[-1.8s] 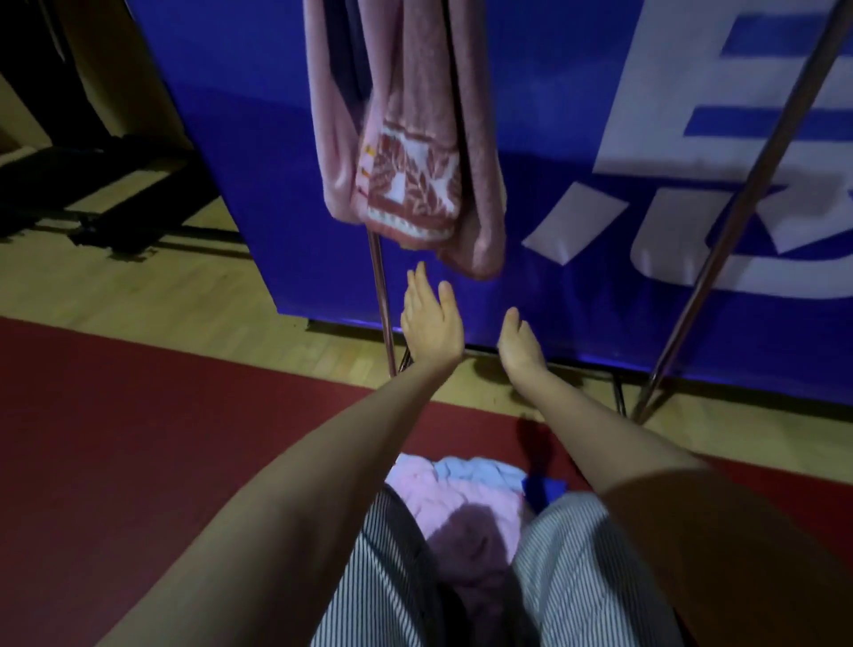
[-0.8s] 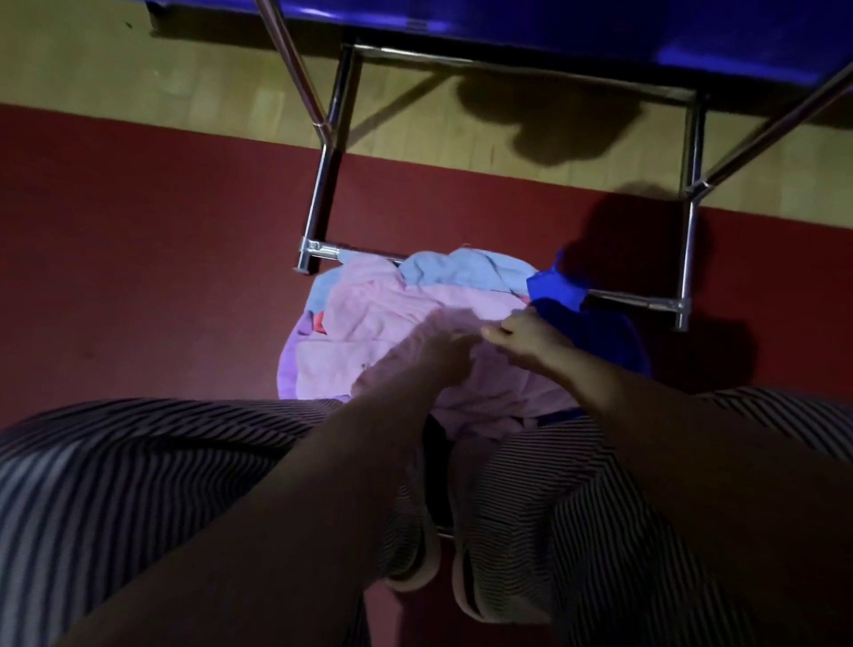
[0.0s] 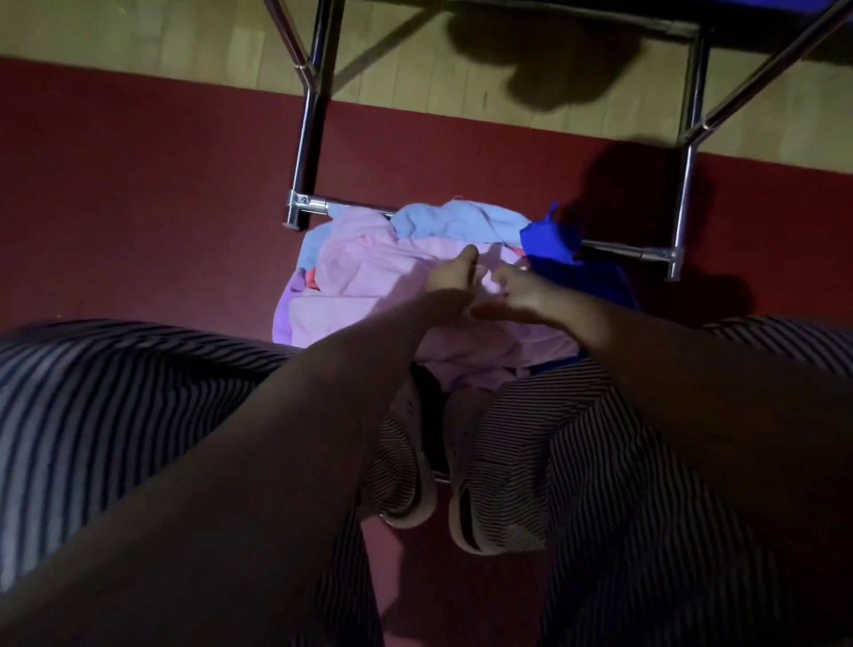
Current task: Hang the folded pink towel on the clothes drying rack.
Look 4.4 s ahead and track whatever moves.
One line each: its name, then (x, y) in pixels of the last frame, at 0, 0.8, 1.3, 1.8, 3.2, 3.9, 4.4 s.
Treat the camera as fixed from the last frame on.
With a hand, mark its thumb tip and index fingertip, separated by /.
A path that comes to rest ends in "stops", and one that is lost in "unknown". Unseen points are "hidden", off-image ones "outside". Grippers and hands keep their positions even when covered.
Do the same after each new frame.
pink towel with stripes: (460, 293) (471, 324) (460, 335) (408, 420) (528, 354) (461, 350) (443, 337)
left hand: (478, 269)/(474, 269) (411, 267)/(377, 255) (203, 238)/(210, 219) (448, 253)/(433, 291) (408, 340)/(407, 300) (372, 334)/(354, 310) (241, 210)/(251, 203)
right hand: (453, 313)/(474, 297) (592, 56)/(611, 134) outside (390, 356)/(424, 107) (590, 111)/(555, 169) (685, 99)/(652, 158) (624, 187)/(628, 208)

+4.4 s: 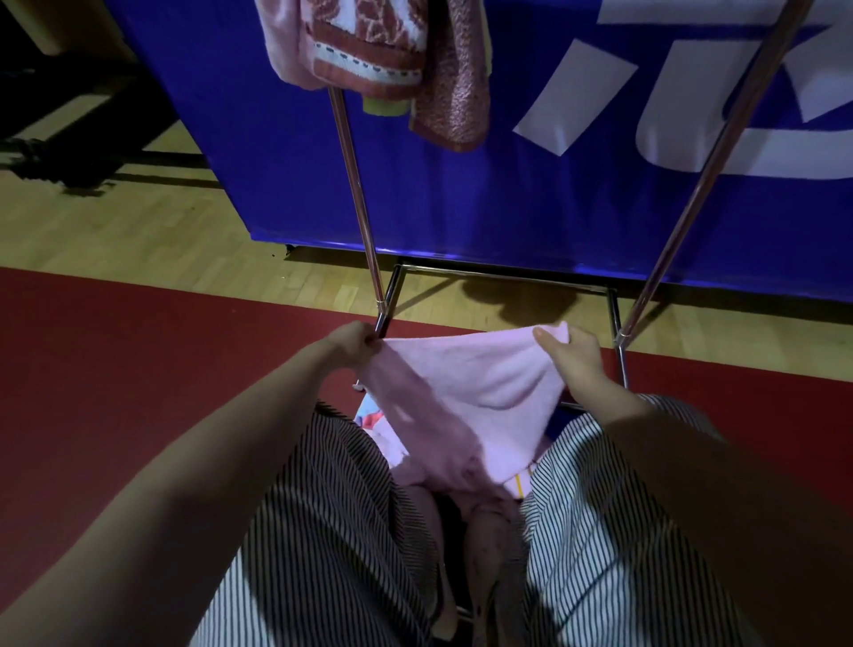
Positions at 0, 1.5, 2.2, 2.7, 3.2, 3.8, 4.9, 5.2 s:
pink towel with stripes: (464, 407) (461, 423) (458, 412) (461, 410) (473, 410) (487, 354) (474, 308) (482, 334)
left hand: (377, 341)/(376, 342) (462, 343)/(456, 351) (424, 351)/(422, 345) (434, 337)/(415, 335) (417, 337)/(428, 333) (408, 225)/(405, 234) (418, 118)/(412, 145) (487, 149)/(481, 183)
right hand: (536, 332)/(545, 344) (459, 389)/(488, 339) (498, 361)/(497, 352) (507, 362)/(513, 371) (531, 355)/(525, 350) (569, 237)/(551, 234) (561, 141)/(562, 168) (491, 161)/(484, 175)

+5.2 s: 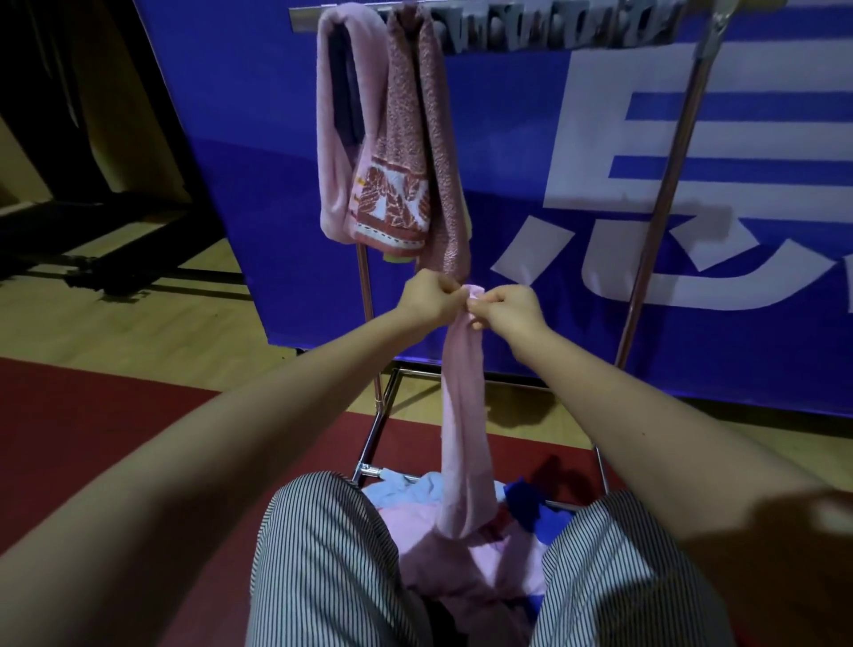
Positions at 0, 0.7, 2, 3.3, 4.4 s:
pink towel with stripes: (465, 414) (458, 422) (479, 382) (466, 387) (425, 360)
left hand: (466, 292)/(463, 311) (453, 311)/(456, 323) (478, 251)/(487, 239) (452, 260)/(464, 284) (477, 260)/(491, 280)
right hand: (468, 299)/(464, 307) (478, 318)/(481, 309) (487, 232)/(491, 227) (458, 362)/(444, 350) (464, 231)/(444, 265)

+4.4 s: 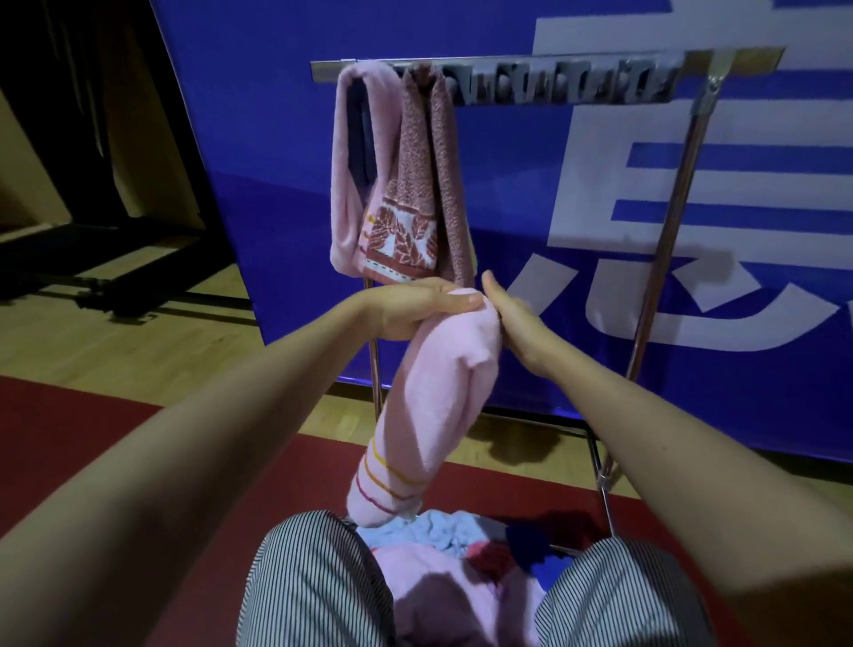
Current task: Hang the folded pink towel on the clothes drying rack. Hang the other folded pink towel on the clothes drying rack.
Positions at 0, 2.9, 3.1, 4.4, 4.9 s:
pink towel with stripes: (429, 400) (473, 284) stops
plain pink towel: (440, 594) (440, 594) (440, 594) (432, 595) (450, 529)
left hand: (483, 302)/(496, 321) (459, 326)/(476, 352) (457, 358)/(468, 399) (423, 599)/(422, 596) (461, 504)/(438, 506)
right hand: (470, 272)/(450, 303) (500, 316)/(489, 341) (491, 374)/(486, 405) (461, 560)/(470, 566) (450, 519)/(462, 515)

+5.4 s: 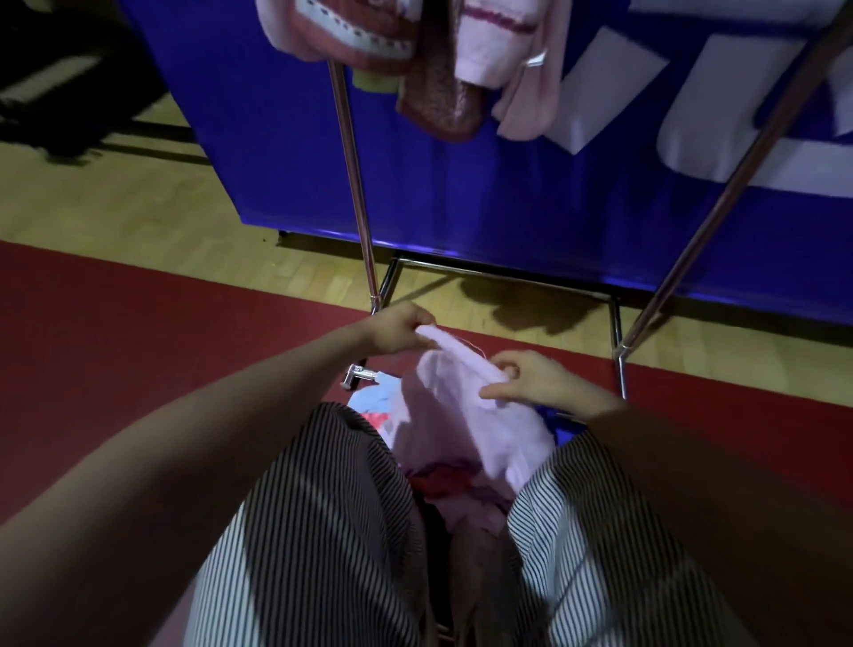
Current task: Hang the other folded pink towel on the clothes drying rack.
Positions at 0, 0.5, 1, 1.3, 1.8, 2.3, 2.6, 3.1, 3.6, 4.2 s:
plain pink towel: (464, 414) (482, 444) (476, 418) (452, 450) (463, 461) (464, 437) (470, 422) (484, 403) (479, 424) (482, 431)
left hand: (433, 350)/(426, 350) (482, 374)/(479, 372) (462, 369)/(457, 378) (468, 393)/(455, 397) (461, 425)/(464, 416) (430, 400)/(415, 395) (393, 358)/(395, 351) (390, 321)/(385, 329) (477, 353)/(470, 367) (475, 370)/(471, 364)
right hand: (474, 392)/(489, 383) (464, 384)/(469, 384) (502, 337)/(504, 346) (465, 394)/(478, 313) (458, 430)/(451, 391) (495, 375)/(505, 387) (514, 352)/(539, 377) (556, 321)/(560, 362) (498, 343)/(491, 351) (534, 326)/(493, 358)

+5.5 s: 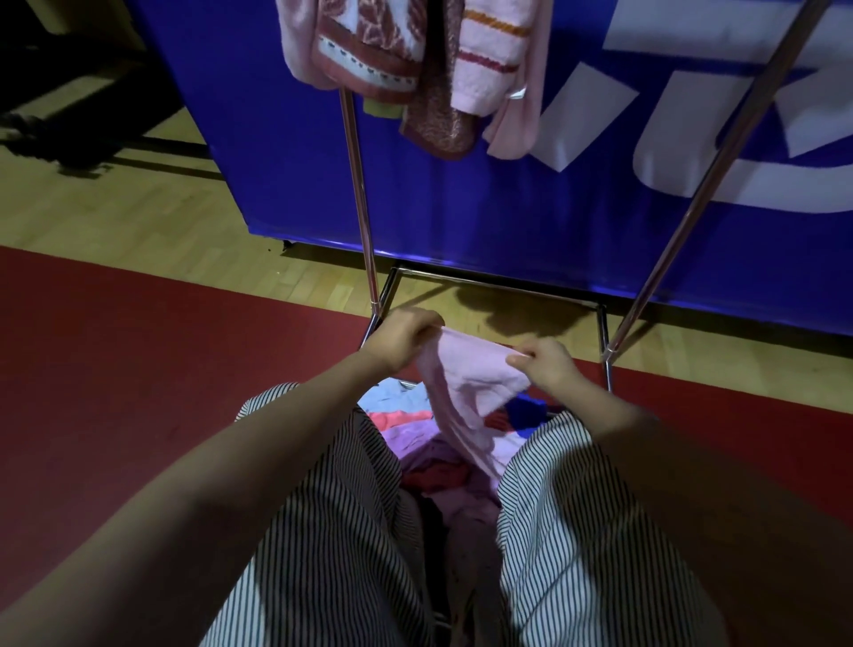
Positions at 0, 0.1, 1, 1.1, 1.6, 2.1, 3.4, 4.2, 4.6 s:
plain pink towel: (473, 394) (476, 389) (492, 302) (482, 312) (473, 263) (486, 339) (478, 331) (483, 335) (481, 306)
left hand: (430, 330)/(434, 333) (430, 326)/(436, 329) (435, 123)/(430, 151) (426, 130)/(418, 151) (414, 12)/(405, 45) (475, 129)/(463, 154) (494, 111)/(503, 149) (498, 151)/(504, 143) (483, 78)/(493, 60)
right hand: (508, 359)/(510, 358) (518, 350)/(527, 361) (584, 154)/(576, 160) (588, 159)/(583, 169) (634, 40)/(621, 52) (521, 148)/(529, 164) (527, 139)/(515, 143) (534, 144)/(521, 146) (532, 110)/(527, 96)

